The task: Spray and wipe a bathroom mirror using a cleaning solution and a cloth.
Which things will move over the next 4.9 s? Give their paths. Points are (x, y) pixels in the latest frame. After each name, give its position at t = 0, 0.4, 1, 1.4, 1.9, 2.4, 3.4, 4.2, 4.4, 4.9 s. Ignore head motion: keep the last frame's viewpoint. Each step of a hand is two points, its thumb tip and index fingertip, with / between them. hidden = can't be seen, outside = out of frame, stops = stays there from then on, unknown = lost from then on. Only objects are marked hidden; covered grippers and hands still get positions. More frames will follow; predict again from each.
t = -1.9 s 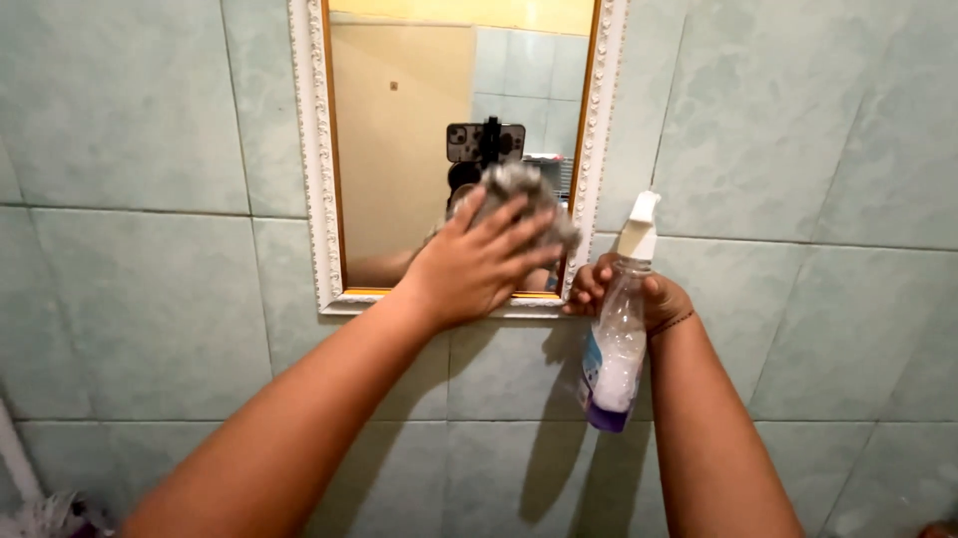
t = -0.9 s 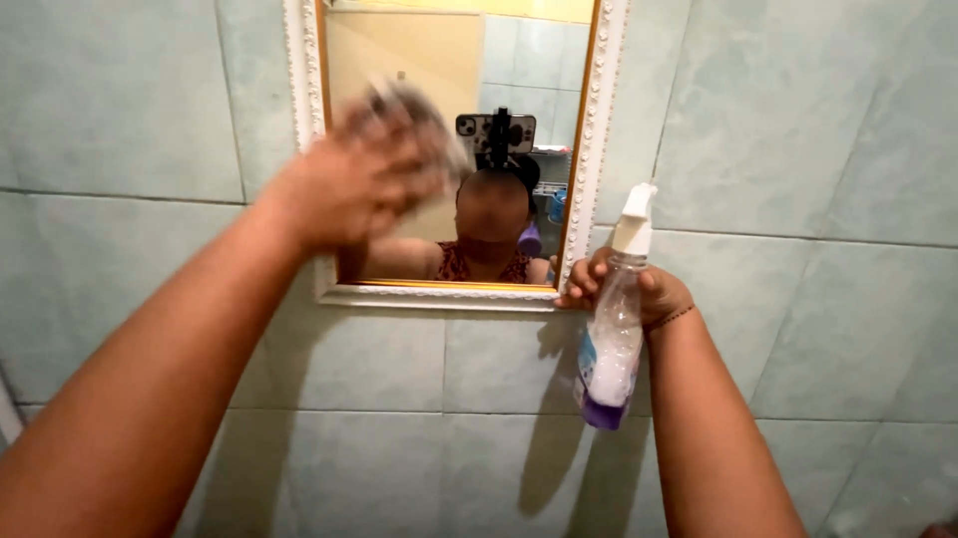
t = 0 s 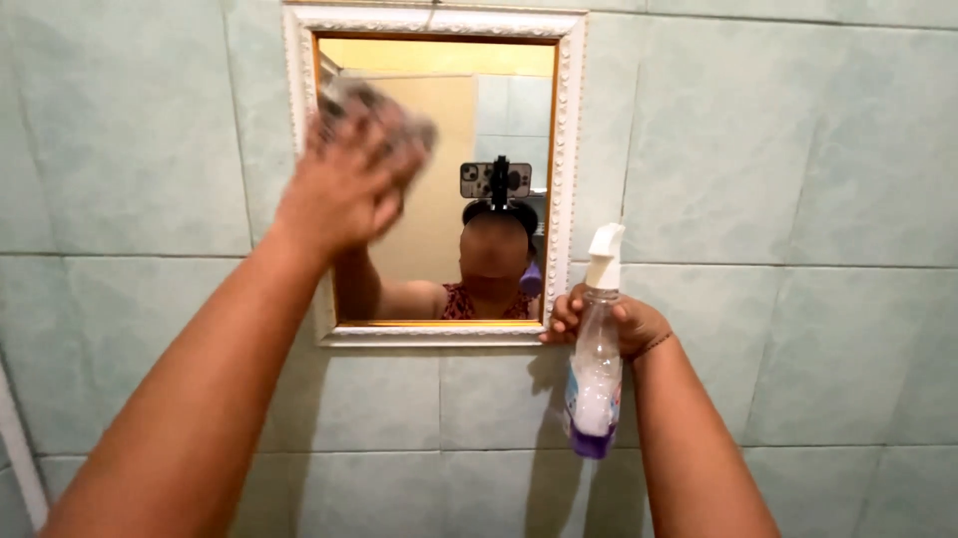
gray checkered cloth: (374, 127) (505, 156) (391, 48) (477, 266) (353, 75) (361, 213) (369, 233) (366, 269) (428, 288) (375, 293)
left hand: (412, 197)/(439, 149) (527, 200)/(549, 153) (446, 108)/(450, 47) (473, 319)/(508, 283) (405, 137)/(404, 78) (396, 255)/(409, 206) (422, 275)/(422, 224) (416, 311)/(413, 264) (477, 318)/(460, 272) (418, 339)/(423, 299)

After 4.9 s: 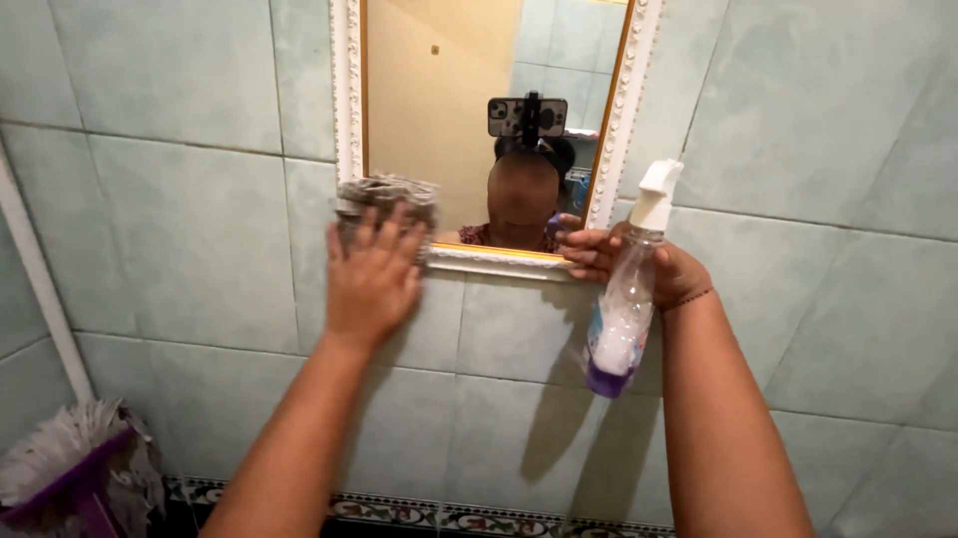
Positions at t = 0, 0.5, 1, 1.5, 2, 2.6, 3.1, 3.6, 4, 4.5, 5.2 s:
gray checkered cloth: (386, 214) (549, 219) (522, 266) (522, 227) (512, 214) (532, 215) (523, 178) (432, 69) (537, 74) (421, 82) (470, 169)
clear spray bottle with white trigger: (627, 293) (600, 309) (568, 327) (511, 331) (473, 341) (464, 333) (384, 335) stops
left hand: (427, 269)/(437, 227) (547, 269)/(546, 218) (507, 422)/(506, 417) unknown
right hand: (663, 255)/(614, 246) (630, 265)/(585, 257) (566, 290)/(555, 281) (506, 304)/(509, 276) (468, 310)/(471, 278) (461, 313)/(477, 268) (480, 233)/(499, 174) (409, 135)/(418, 63) (502, 145)/(506, 75) (405, 146)/(402, 77) (444, 216)/(448, 162)

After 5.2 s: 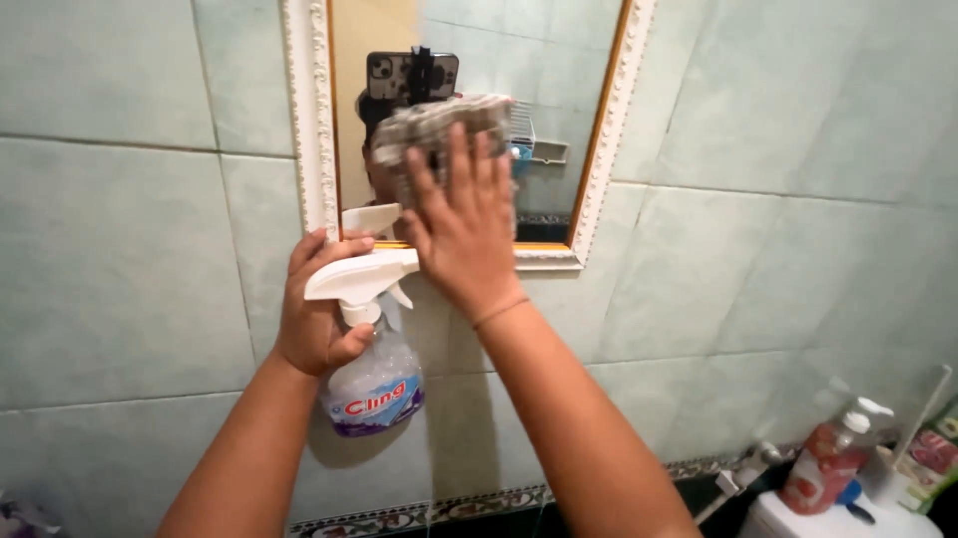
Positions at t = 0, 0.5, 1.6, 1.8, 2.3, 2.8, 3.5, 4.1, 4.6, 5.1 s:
gray checkered cloth: (445, 149) (567, 163) (592, 34) outside outside (465, 167) (369, 55) (495, 182) (556, 240) (580, 488)
clear spray bottle with white trigger: (370, 353) (373, 353) (366, 352) (366, 352) (363, 351) (374, 356) (371, 358) (375, 360) (373, 359) (347, 404)
left hand: (376, 328)/(373, 254) (377, 328)/(374, 251) (374, 318)/(371, 245) (375, 319)/(379, 253) (372, 321)/(374, 249) (383, 327)/(389, 256) (380, 331)/(384, 263) (384, 331)/(384, 258) (387, 327)/(386, 258) (342, 376)/(334, 317)
right hand: (415, 204)/(421, 142) (540, 200)/(579, 139) (559, 70)/outside outside outside (452, 216)/(446, 154) (348, 132)/(341, 40) (460, 226)/(487, 165) (562, 290)/(554, 253) (593, 506)/(589, 483)

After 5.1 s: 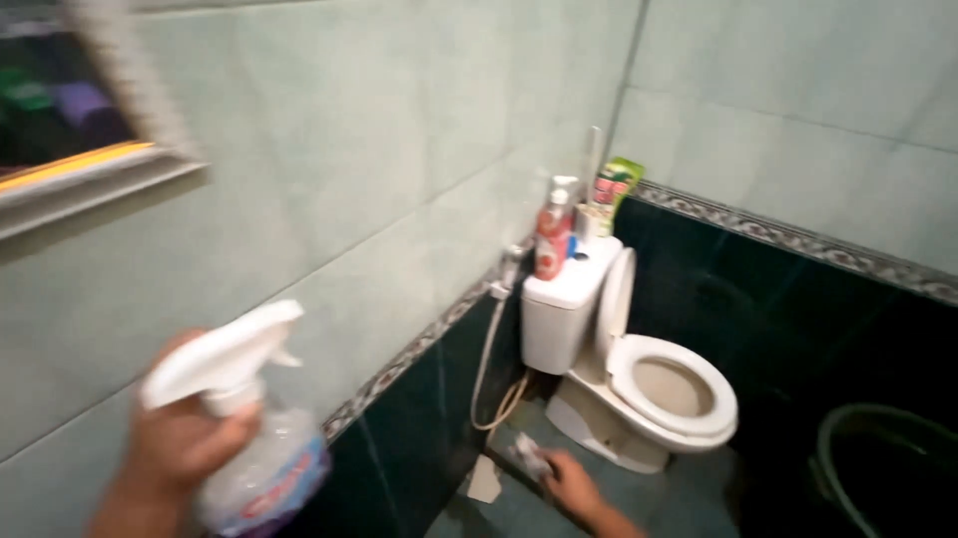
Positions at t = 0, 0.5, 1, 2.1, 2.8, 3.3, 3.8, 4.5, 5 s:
gray checkered cloth: (528, 459) hidden hidden (401, 326) (324, 121) (364, 173) (364, 110) (364, 7) outside
clear spray bottle with white trigger: (251, 441) (385, 291) (353, 190) (658, 254) (658, 254) hidden hidden hidden hidden
left hand: (248, 410)/(228, 349) (388, 275)/(374, 256) (365, 174)/(344, 168) (380, 327)/(382, 308) (280, 88)/(254, 81) (377, 174)/(381, 127) unknown

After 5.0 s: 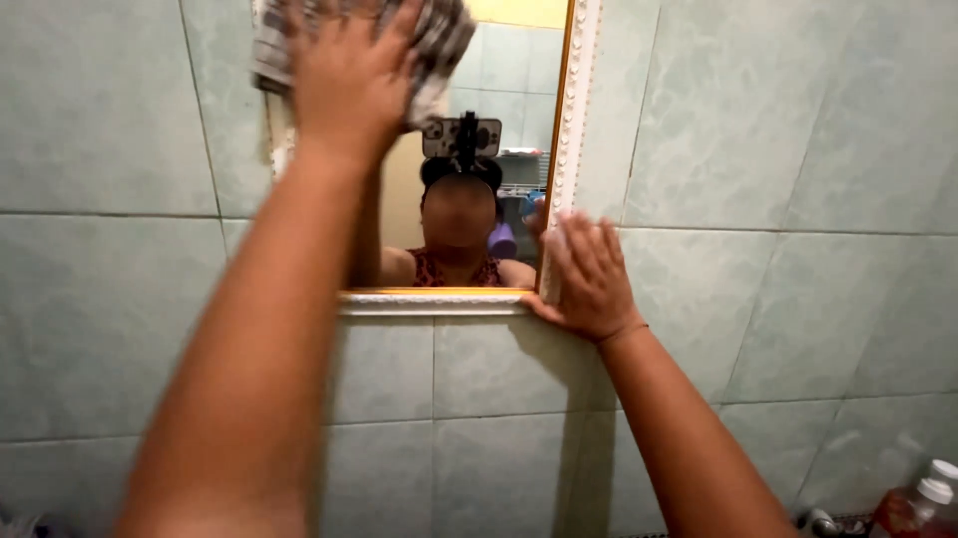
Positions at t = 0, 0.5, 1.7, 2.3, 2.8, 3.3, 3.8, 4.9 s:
gray checkered cloth: (364, 48) (455, 228) (526, 42) (477, 28) (370, 52) (395, 160) (504, 240) (526, 75)
left hand: (425, 59)/(436, 2) (478, 265)/(515, 233) (554, 46)/outside (517, 27)/outside (433, 53)/outside (445, 180)/(452, 131) (527, 253)/(535, 208) (554, 96)/(573, 37)
right hand: (524, 293)/(542, 239) (519, 300)/(571, 207) (520, 300)/(575, 204) (520, 297)/(578, 204) (519, 301)/(573, 207) (522, 301)/(572, 210) (530, 296)/(568, 219) (529, 305)/(583, 212)

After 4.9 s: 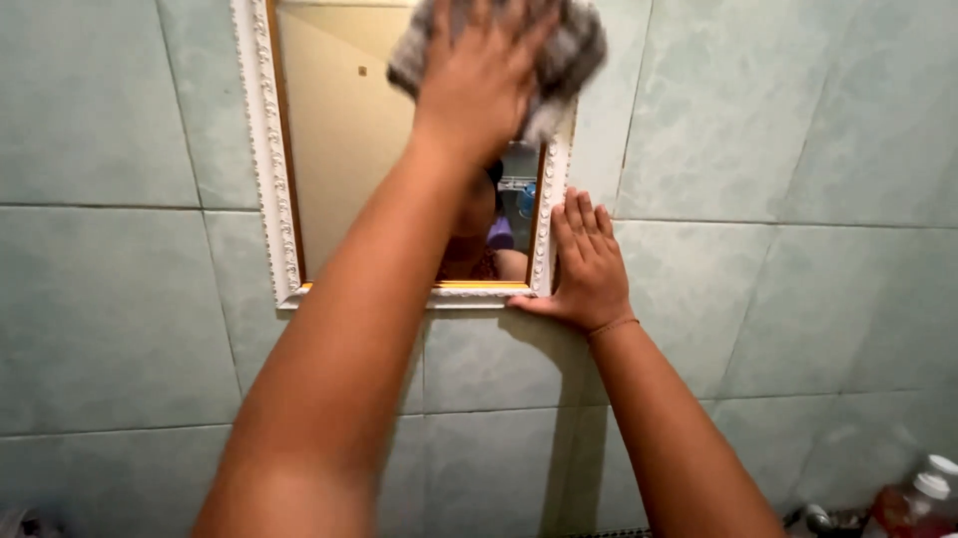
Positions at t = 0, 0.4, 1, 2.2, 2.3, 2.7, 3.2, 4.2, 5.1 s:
gray checkered cloth: (501, 57) (400, 183) (458, 238) outside outside (552, 10) (529, 114) (422, 269) (292, 285)
left hand: (531, 80)/(549, 17) (436, 220)/(460, 173) (475, 260)/(504, 220) outside outside (596, 24)/outside (574, 139)/(568, 130) (439, 306)/(459, 277) (284, 317)/(297, 276)
right hand: (506, 297)/(561, 202) (507, 299)/(561, 204) (508, 300)/(557, 207) (507, 297)/(566, 200) (504, 297)/(565, 201) (508, 293)/(595, 208) (513, 294)/(604, 221) (528, 312)/(582, 251) (532, 312)/(556, 256)

